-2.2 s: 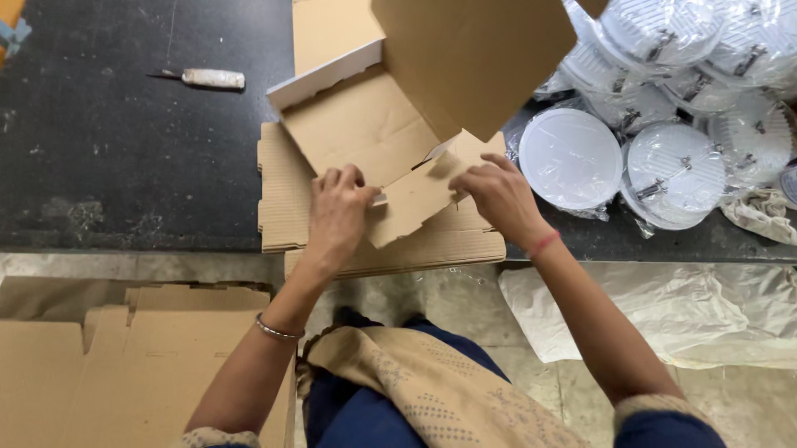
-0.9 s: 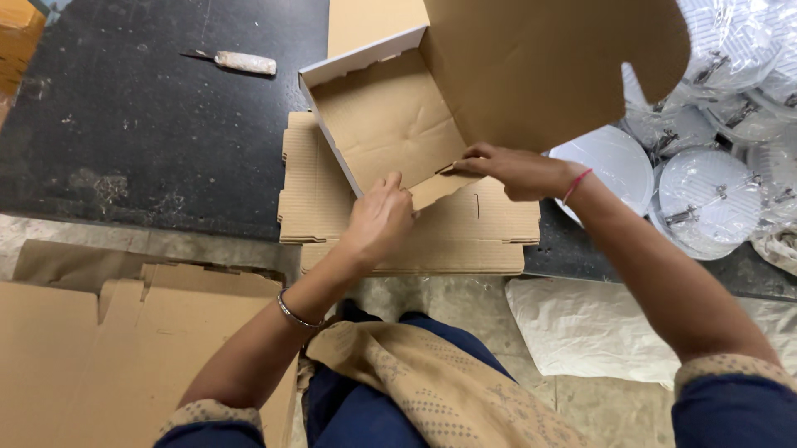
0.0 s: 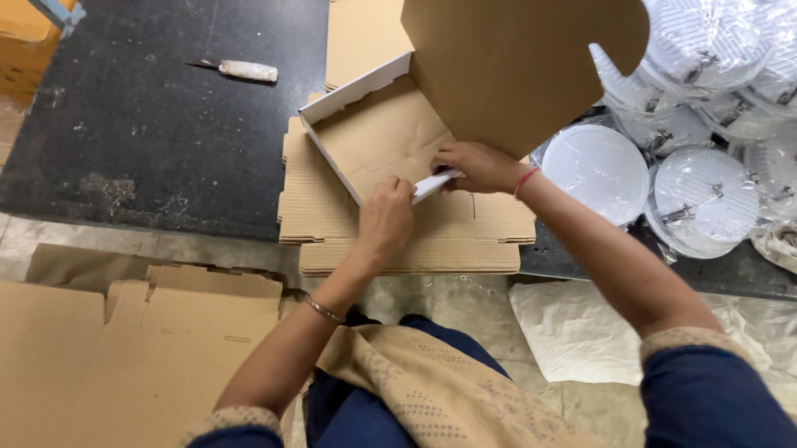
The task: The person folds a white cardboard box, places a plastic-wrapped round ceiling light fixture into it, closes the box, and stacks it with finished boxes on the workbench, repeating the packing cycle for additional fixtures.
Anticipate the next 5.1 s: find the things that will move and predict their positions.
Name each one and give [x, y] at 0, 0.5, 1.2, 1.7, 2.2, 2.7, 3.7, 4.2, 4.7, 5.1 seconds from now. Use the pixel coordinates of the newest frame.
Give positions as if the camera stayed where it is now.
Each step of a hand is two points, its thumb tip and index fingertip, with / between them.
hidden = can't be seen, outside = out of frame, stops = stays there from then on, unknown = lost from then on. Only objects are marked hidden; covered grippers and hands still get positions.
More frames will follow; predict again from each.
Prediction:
white cardboard box: [384, 134] [385, 145] [387, 156] [410, 162] [430, 165] [429, 163] [425, 188] [428, 102] [438, 81] [445, 82]
plastic-wrapped round light fixture: [594, 174] [594, 174] [598, 174] [634, 169] [438, 166] [428, 182] hidden hidden hidden hidden
left hand: [413, 196]/[407, 196] [412, 197]/[404, 203] [454, 181]/[441, 180] [440, 221]/[421, 176] [379, 214]/[364, 191] [342, 42]/[308, 8] [369, 274]/[371, 207] [365, 89]/[316, 21] outside outside
right hand: [446, 191]/[441, 175] [433, 194]/[439, 188] [547, 211]/[567, 182] [682, 138]/[670, 153] [488, 154]/[486, 138] [512, 38]/[538, 6] [497, 259]/[491, 200] [537, 91]/[559, 47] [564, 10]/[561, 10] [559, 22]/[562, 5]

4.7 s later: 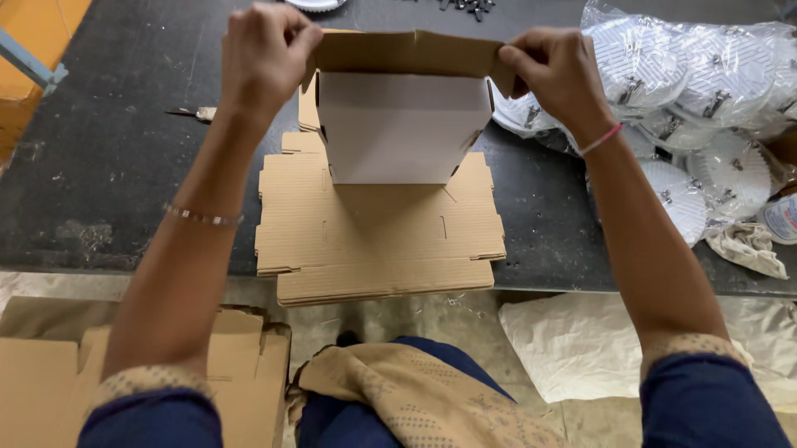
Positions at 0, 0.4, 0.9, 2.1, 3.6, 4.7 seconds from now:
white cardboard box: [401, 115] [406, 115] [401, 120] [404, 123] [76, 191] [96, 165]
white cardboard box: [380, 218] [380, 218] [380, 218] [380, 218] [380, 218] [388, 204]
left hand: [316, 29]/[310, 35] [326, 30]/[322, 37] [342, 99]/[330, 95] [354, 159]/[356, 155] [144, 211]/[27, 223] [287, 267]/[269, 249]
right hand: [504, 49]/[503, 49] [502, 59]/[503, 44] [490, 110]/[490, 104] [486, 145]/[492, 102] [489, 287]/[486, 281] [493, 240]/[524, 220]

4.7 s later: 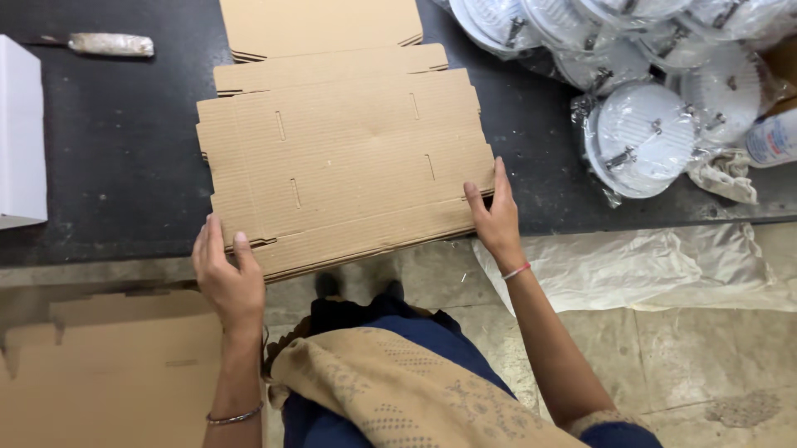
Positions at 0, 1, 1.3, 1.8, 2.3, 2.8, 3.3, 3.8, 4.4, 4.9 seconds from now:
white cardboard box: [349, 156] [359, 143] [359, 132] [377, 129] [386, 131] [370, 142] [369, 145] [364, 157] [361, 142] [365, 137]
left hand: [239, 235]/[214, 216] [248, 210]/[251, 199] [319, 202]/[323, 212] [425, 200]/[384, 154] [318, 108]/[301, 103] [307, 103]/[282, 73] [331, 90]/[320, 92] [244, 47]/[284, 78] [346, 265]/[338, 228] [268, 235]/[255, 194]
right hand: [470, 184]/[502, 159] [484, 163]/[476, 154] [453, 173]/[464, 129] [429, 177]/[425, 154] [449, 73]/[438, 74] [407, 103]/[430, 64] [383, 89]/[390, 84] [458, 30]/[419, 51] [426, 268]/[428, 240] [400, 218]/[386, 215]

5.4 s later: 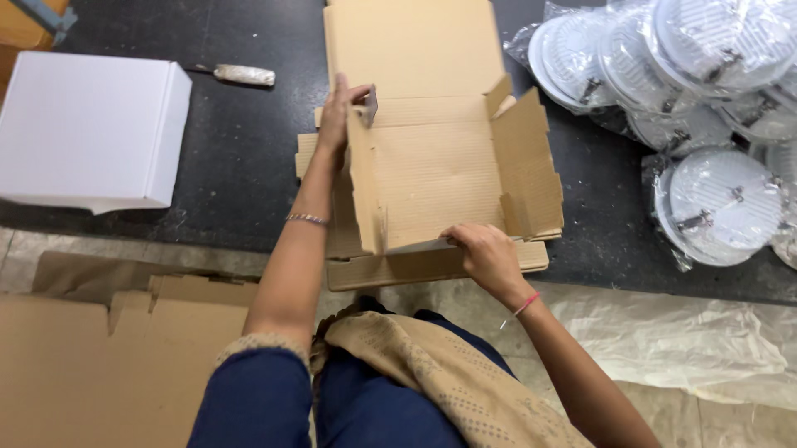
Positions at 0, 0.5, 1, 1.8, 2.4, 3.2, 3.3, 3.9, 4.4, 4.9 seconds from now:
white cardboard box: [433, 168] [434, 178] [445, 175] [464, 150] [452, 161] [436, 155] [432, 154] [430, 142] [427, 150] [416, 156]
left hand: [340, 74]/[372, 88] [341, 113]/[346, 115] [393, 146]/[354, 117] [461, 228]/[446, 196] [382, 181]/[395, 171] [460, 263]/[431, 214] [464, 261]/[437, 218] [433, 198]/[422, 175] [460, 215]/[440, 211] [465, 211]/[458, 182]
right hand: [459, 242]/[447, 238] [446, 251]/[407, 226] [450, 252]/[438, 245] [479, 225]/[476, 212] [456, 243]/[449, 223] [532, 210]/[508, 188] [529, 212]/[503, 191] [502, 177]/[478, 151] [463, 217]/[469, 193] [472, 204]/[488, 174]

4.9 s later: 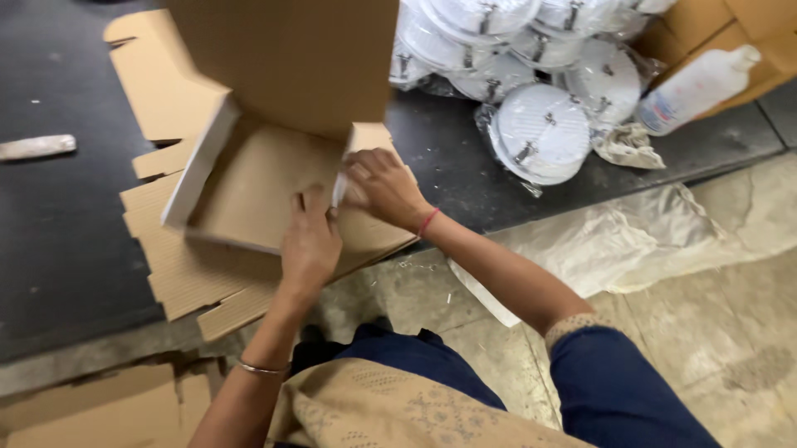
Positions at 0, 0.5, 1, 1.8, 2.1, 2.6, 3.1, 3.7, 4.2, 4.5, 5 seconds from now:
white cardboard box: [268, 174] [265, 177] [266, 174] [278, 158] [279, 155] [272, 162] [276, 168] [283, 176] [259, 126] [261, 115] [265, 109]
plastic-wrapped round light fixture: [543, 129] [537, 134] [357, 144] [203, 198] [203, 198] [203, 198] [203, 198] hidden hidden hidden hidden
left hand: [335, 211]/[320, 186] [346, 248]/[325, 210] [224, 217]/[204, 197] [123, 25]/outside [122, 23]/outside [157, 141]/[162, 99] [173, 171]/[198, 143] [237, 269]/[232, 215] [165, 121]/[92, 57] [145, 94]/[122, 83] [117, 25]/[115, 35]
right hand: [346, 201]/[348, 169] [507, 172]/[520, 143] [434, 161]/[422, 116] [334, 4]/outside [318, 35]/[329, 2] [387, 94]/[370, 69] [382, 130]/[372, 127] [371, 239]/[355, 182] [361, 68]/[372, 37] [371, 75]/[365, 42] [353, 20]/[353, 9]

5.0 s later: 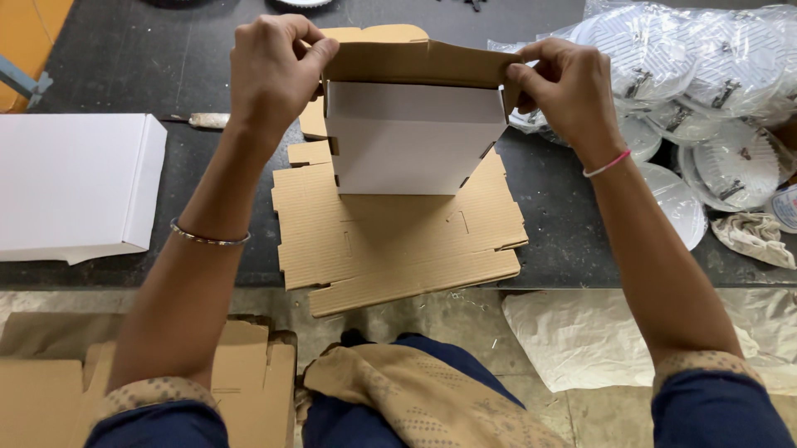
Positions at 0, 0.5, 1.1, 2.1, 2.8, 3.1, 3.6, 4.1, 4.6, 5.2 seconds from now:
white cardboard box: [411, 127] [417, 130] [414, 138] [87, 147] [57, 171] [25, 176] [77, 160] stops
flat brown cardboard box blank: [398, 224] [398, 224] [398, 224] [398, 224] [398, 224] [398, 224] [395, 210] [417, 206] [406, 211] [402, 203]
left hand: [330, 42]/[324, 49] [336, 54]/[326, 60] [358, 130]/[323, 118] [19, 216]/outside outside outside [294, 254]/[262, 227] [314, 254]/[275, 230] [309, 261]/[277, 250] [291, 252]/[282, 237]
right hand: [515, 67]/[516, 57] [519, 90]/[517, 74] [528, 114]/[517, 124] [164, 150]/[194, 112] [110, 196]/[134, 159] [269, 242]/[263, 219] [464, 215]/[462, 197] [353, 235]/[360, 191] [497, 205]/[523, 184] [540, 200]/[524, 189]

